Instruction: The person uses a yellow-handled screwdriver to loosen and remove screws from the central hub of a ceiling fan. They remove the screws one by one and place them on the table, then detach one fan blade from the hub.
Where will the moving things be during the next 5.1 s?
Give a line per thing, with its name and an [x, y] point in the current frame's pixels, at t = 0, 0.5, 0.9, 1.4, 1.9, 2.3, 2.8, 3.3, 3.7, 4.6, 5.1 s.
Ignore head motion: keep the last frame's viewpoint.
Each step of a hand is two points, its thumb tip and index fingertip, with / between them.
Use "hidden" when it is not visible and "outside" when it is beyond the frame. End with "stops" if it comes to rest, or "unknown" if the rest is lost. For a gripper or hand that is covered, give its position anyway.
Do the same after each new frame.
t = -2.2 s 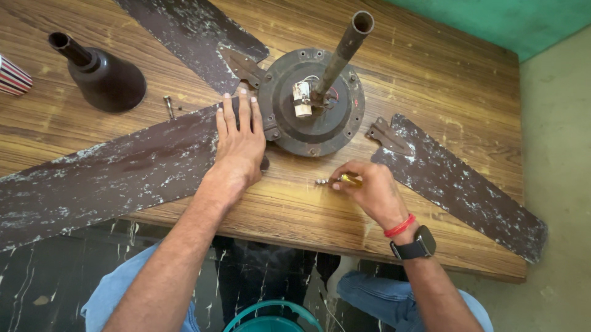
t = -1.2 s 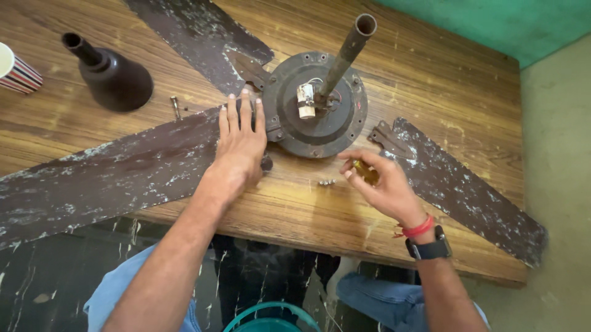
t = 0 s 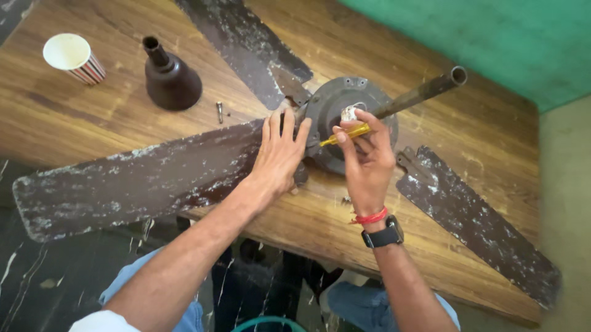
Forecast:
yellow-handled screwdriver: [343, 136] [339, 138] [340, 141] [334, 143] [332, 143] stops
worn brown fan blade: [152, 181] [164, 199] [150, 197] [154, 196] stops
left hand: [292, 190]/[306, 118] [301, 181]/[306, 121] [293, 176]/[304, 123] [297, 179]/[307, 123] [298, 181]/[306, 125] [297, 181]/[306, 125] [300, 181]/[307, 124] [295, 178]/[307, 124] [292, 177]/[306, 126] [297, 180]/[307, 125] [297, 180]/[306, 125]
right hand: [341, 135]/[358, 113] [337, 139]/[357, 117] [335, 143]/[352, 123] [332, 144]/[344, 125] [330, 146]/[339, 126] [330, 146]/[337, 126] [329, 147]/[334, 129] [334, 145]/[339, 131] stops

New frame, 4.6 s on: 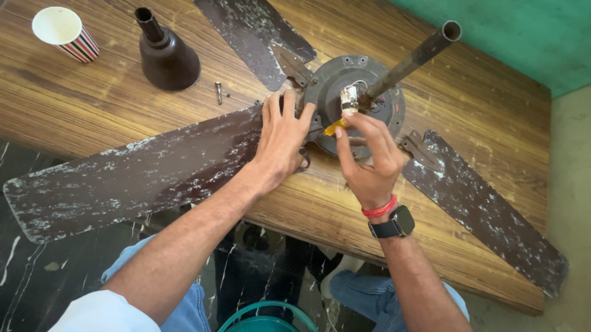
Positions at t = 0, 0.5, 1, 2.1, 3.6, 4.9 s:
yellow-handled screwdriver: [335, 127] [335, 127] [335, 127] [335, 129] [334, 129] [315, 207]
worn brown fan blade: [149, 175] [149, 175] [149, 176] [150, 176] [149, 175] [161, 175]
right hand: [340, 127]/[347, 112] [339, 129]/[347, 114] [340, 129]/[347, 115] [340, 129]/[347, 116] [340, 132]/[344, 116] [309, 176]/[311, 166]

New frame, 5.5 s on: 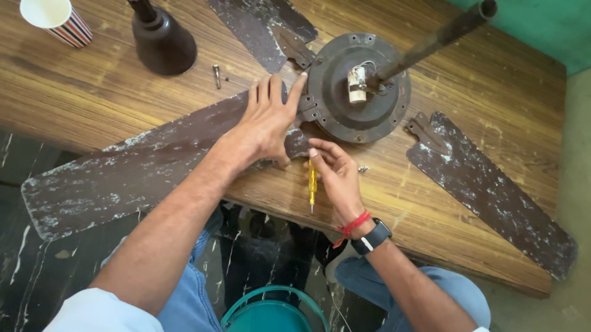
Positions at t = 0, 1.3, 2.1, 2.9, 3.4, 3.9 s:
yellow-handled screwdriver: [312, 184] hidden [400, 176] [405, 165] [408, 158] [476, 103]
worn brown fan blade: [155, 164] [113, 147] [112, 149] [113, 149] [128, 142] [128, 142]
small metal screw: [309, 148] [299, 140] [379, 169] [373, 167] stops
left hand: [285, 169]/[299, 73] [249, 138]/[245, 41] [253, 132]/[240, 48] [257, 131]/[243, 47] [286, 118]/[263, 33] [348, 99]/[334, 69]
right hand: [312, 153]/[310, 143] [305, 144]/[299, 135] [377, 174]/[379, 159] [368, 173]/[372, 161] [386, 153]/[391, 142] [430, 80]/[458, 60]

